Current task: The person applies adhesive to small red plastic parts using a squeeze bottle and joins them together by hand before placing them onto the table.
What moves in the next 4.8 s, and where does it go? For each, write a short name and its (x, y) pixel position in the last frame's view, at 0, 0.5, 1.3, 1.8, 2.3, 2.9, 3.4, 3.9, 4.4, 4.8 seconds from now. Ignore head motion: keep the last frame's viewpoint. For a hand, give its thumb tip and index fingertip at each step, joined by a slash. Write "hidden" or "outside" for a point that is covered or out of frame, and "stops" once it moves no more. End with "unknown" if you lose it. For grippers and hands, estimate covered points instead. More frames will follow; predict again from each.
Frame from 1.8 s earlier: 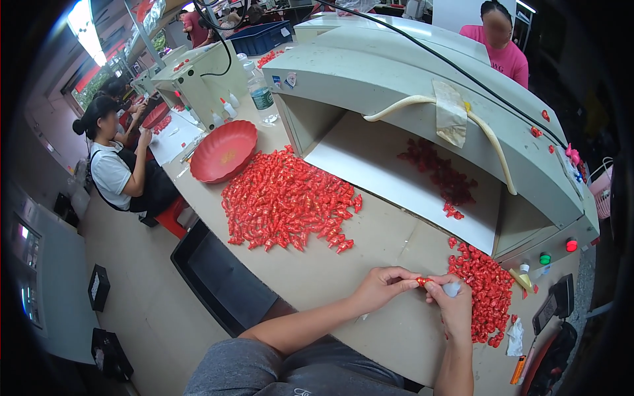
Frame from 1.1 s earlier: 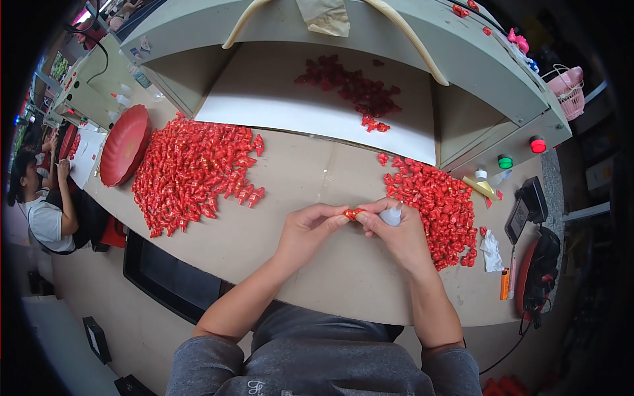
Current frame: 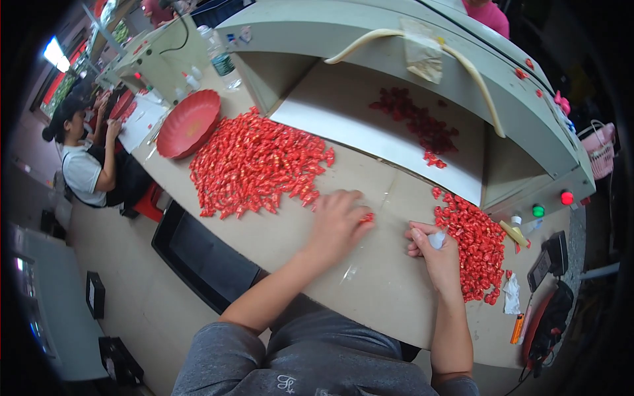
small white glue squeeze bottle: (436, 240) (442, 234) (457, 233) (433, 243) (433, 243) (432, 243) (433, 242) (432, 242) (456, 221) (443, 204)
joined red and gold plastic ornament: (368, 218) (326, 197) stops
small red plastic part: hidden hidden (391, 218) (388, 224) (389, 226) (390, 226) (391, 224) (389, 220) (385, 215) (374, 202)
left hand: (370, 225)/(368, 213) (410, 178)/(408, 164) (383, 218)/(394, 211) (380, 220)/(393, 220) (381, 220)/(394, 222) (382, 221)/(394, 220) (381, 221)/(389, 214) (379, 221)/(385, 211) (377, 214)/(385, 209) (366, 203)/(375, 204)
right hand: (416, 231)/(413, 227) (424, 230)/(434, 220) (459, 234)/(457, 230) (418, 249)/(436, 238) unknown

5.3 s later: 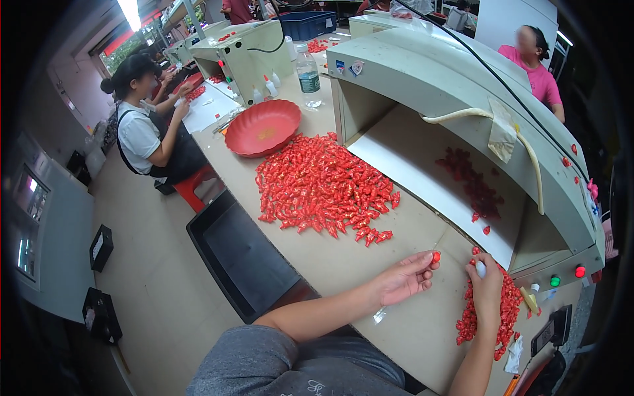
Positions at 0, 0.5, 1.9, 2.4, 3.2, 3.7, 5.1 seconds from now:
small white glue squeeze bottle: (480, 268) (481, 290) (474, 298) (471, 296) (472, 297) (473, 297) (451, 293)
small red plastic part: (436, 257) (442, 274) (446, 287) (443, 285) (445, 286) (446, 285) (415, 278)
small red plastic part with gold trim: (474, 261) (457, 280) (452, 288) (449, 286) (450, 287) (451, 287) (431, 281)
left hand: (428, 256)/(436, 258) (436, 272)/(443, 271) (438, 287)/(441, 284) (437, 285)/(440, 283) (438, 286)/(441, 284) (438, 286)/(442, 283) (417, 280)/(420, 274)
right hand: (473, 268)/(478, 259) (463, 283)/(463, 276) (453, 290)/(457, 291) (451, 289)/(456, 289) (452, 290)/(456, 290) (453, 289)/(457, 289) (436, 287)/(437, 287)

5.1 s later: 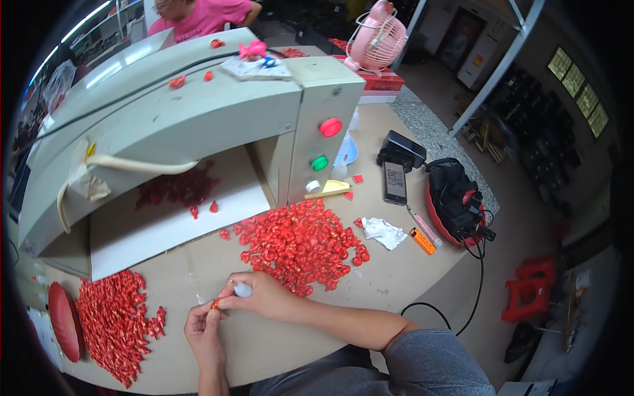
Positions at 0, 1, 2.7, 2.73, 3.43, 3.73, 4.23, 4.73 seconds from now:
small white glue squeeze bottle: (242, 289) (255, 285) (249, 292) (251, 289) (248, 296) stops
small red plastic part: (214, 307) (163, 312) (159, 322) stops
small red plastic part with gold trim: (217, 302) (169, 302) (160, 315) stops
left hand: (213, 310)/(211, 302) (170, 315)/(160, 309) unknown
right hand: (223, 304)/(226, 300) (229, 296)/(228, 294) (231, 299)/(233, 299) stops

